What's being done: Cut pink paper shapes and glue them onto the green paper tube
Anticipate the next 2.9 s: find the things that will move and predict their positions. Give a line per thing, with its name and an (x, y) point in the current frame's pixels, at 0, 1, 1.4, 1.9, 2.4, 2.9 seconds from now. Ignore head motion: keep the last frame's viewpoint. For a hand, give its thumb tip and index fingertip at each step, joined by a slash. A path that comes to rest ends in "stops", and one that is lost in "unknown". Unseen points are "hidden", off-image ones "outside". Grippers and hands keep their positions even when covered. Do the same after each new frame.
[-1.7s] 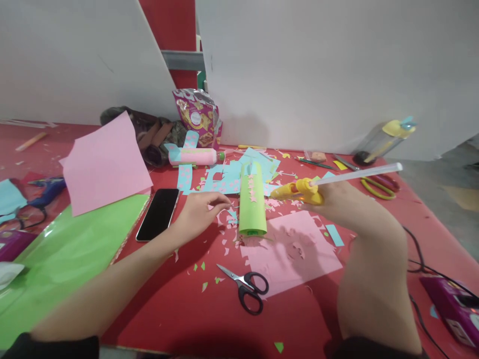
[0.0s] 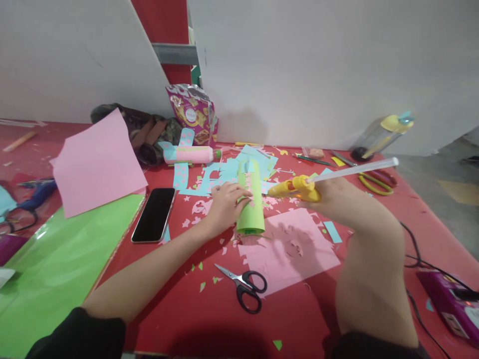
yellow hot glue gun: (299, 185) (298, 187) (299, 187) (301, 202) (302, 215) (294, 221)
left hand: (246, 197)/(250, 200) (229, 206)/(247, 205) (221, 206)/(239, 200) (191, 208)/(204, 198) (165, 209)/(179, 199) (172, 218)/(181, 219)

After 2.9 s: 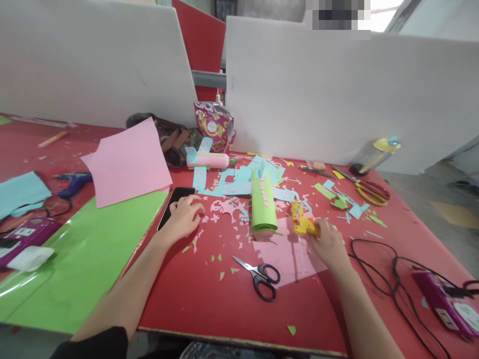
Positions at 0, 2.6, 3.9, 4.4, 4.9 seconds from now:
yellow hot glue gun: (302, 222) (319, 227) stops
pink paper scrap: hidden (287, 256) (249, 241) stops
left hand: (195, 213)/(202, 215) (208, 199)/(210, 199) (250, 241)/(246, 234) (255, 246)/(248, 246) (254, 246)/(249, 246)
right hand: (312, 231)/(311, 228) (289, 260)/(287, 258) (255, 245)/(252, 245) (255, 245)/(254, 248) (256, 246)/(254, 244)

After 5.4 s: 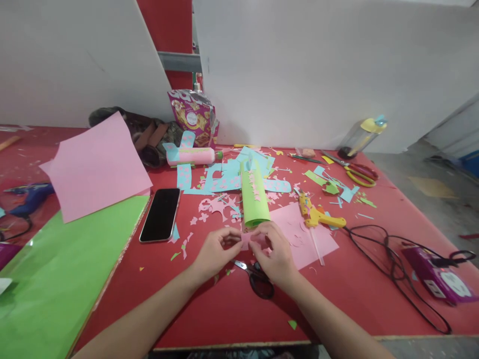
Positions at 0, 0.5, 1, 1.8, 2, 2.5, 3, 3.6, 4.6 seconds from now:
black-handled scissors: (252, 272) (252, 272) (252, 272) (254, 264) (255, 255) (236, 245) (237, 246) (237, 244) (238, 250)
pink paper scrap: (247, 239) (248, 240) (248, 238) (225, 208) (221, 206) (219, 204) (231, 212) (235, 218) (232, 220)
left hand: (246, 244)/(244, 241) (243, 244)/(245, 241) (243, 238)/(240, 243) (221, 213)/(219, 218) (217, 209)/(215, 218) (215, 209)/(212, 219) (227, 221)/(223, 223) (231, 225)/(227, 228) (228, 228)/(222, 224)
right hand: (255, 239)/(253, 238) (256, 240)/(253, 236) (254, 240)/(258, 233) (269, 271)/(264, 274) (267, 266)/(274, 262) (231, 260)/(243, 251) (231, 263)/(239, 252) (239, 255)/(240, 252) (233, 259)/(246, 258)

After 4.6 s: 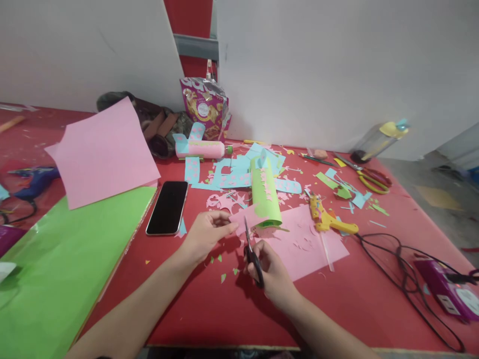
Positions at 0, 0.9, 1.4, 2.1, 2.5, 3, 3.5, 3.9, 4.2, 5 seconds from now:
black-handled scissors: (251, 252) (249, 253) (243, 261) (239, 265) (241, 265) (240, 266) (253, 251) (263, 246) (275, 243) (273, 242)
pink paper scrap: (244, 220) (241, 227) (228, 235) (219, 243) (218, 238) (222, 251) (233, 247) (247, 259) (254, 250) (252, 236)
left hand: (240, 228)/(233, 223) (238, 231)/(234, 223) (226, 235)/(229, 226) (217, 244)/(223, 231) (219, 237)/(224, 220) (222, 252)/(232, 231) (233, 246)/(237, 225) (252, 260)/(252, 245) (250, 239)/(251, 244) (251, 237)/(242, 251)
right hand: (246, 262)/(257, 260) (248, 262)/(256, 261) (239, 272)/(253, 268) (234, 276)/(251, 271) (240, 275)/(247, 271) (238, 275)/(247, 275) (251, 269)/(258, 258) (248, 261)/(268, 253) (258, 249)/(276, 246) (259, 250)/(275, 248)

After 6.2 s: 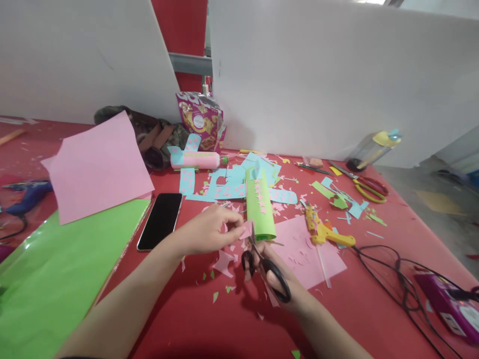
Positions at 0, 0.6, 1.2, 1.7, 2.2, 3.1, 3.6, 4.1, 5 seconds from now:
pink paper scrap: (246, 229) (244, 231) (240, 233) (238, 233) (238, 235) (245, 230) (249, 230) (251, 228) (255, 228)
left hand: (248, 229)/(229, 242) (247, 229)/(230, 242) (236, 233)/(222, 239) (235, 233)/(220, 234) (234, 236)/(222, 242) (243, 232)/(226, 241) (249, 231)/(235, 241) (254, 227)/(236, 236) (256, 227)/(239, 238)
right hand: (270, 275)/(260, 266) (269, 272)/(258, 265) (263, 268)/(256, 266) (262, 271)/(257, 266) (260, 270)/(255, 267) (262, 267)/(256, 264) (267, 265)/(257, 264) (272, 262)/(260, 262) (268, 257)/(262, 260)

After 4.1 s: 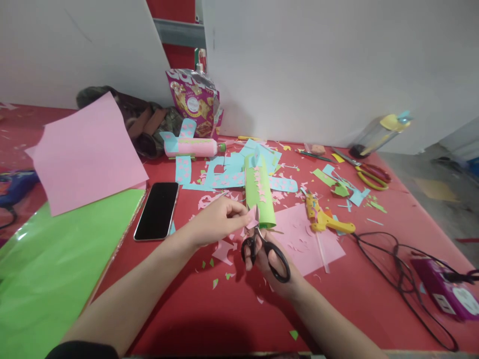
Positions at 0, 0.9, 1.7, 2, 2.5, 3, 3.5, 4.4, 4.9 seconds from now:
black-handled scissors: (259, 238) (262, 238) (263, 238) (262, 237) (259, 241) (250, 248) (247, 249) (263, 240) (292, 232)
pink paper scrap: (251, 217) (255, 217) (257, 216) (257, 216) (251, 219) (238, 226) (231, 230) (242, 262) (263, 240)
left hand: (254, 216)/(235, 226) (257, 217)/(239, 228) (257, 215)/(242, 231) (256, 216)/(242, 229) (254, 217)/(233, 227) (240, 226)/(222, 234) (233, 229)/(216, 236) (242, 257)/(229, 264) (265, 245)/(260, 256)
right hand: (273, 252)/(261, 251) (269, 247)/(262, 249) (268, 250)/(263, 244) (266, 252)/(263, 244) (263, 257)/(262, 249) (256, 265)/(259, 257) (243, 268)/(260, 259) (244, 259)/(264, 245) (268, 235)/(287, 234)

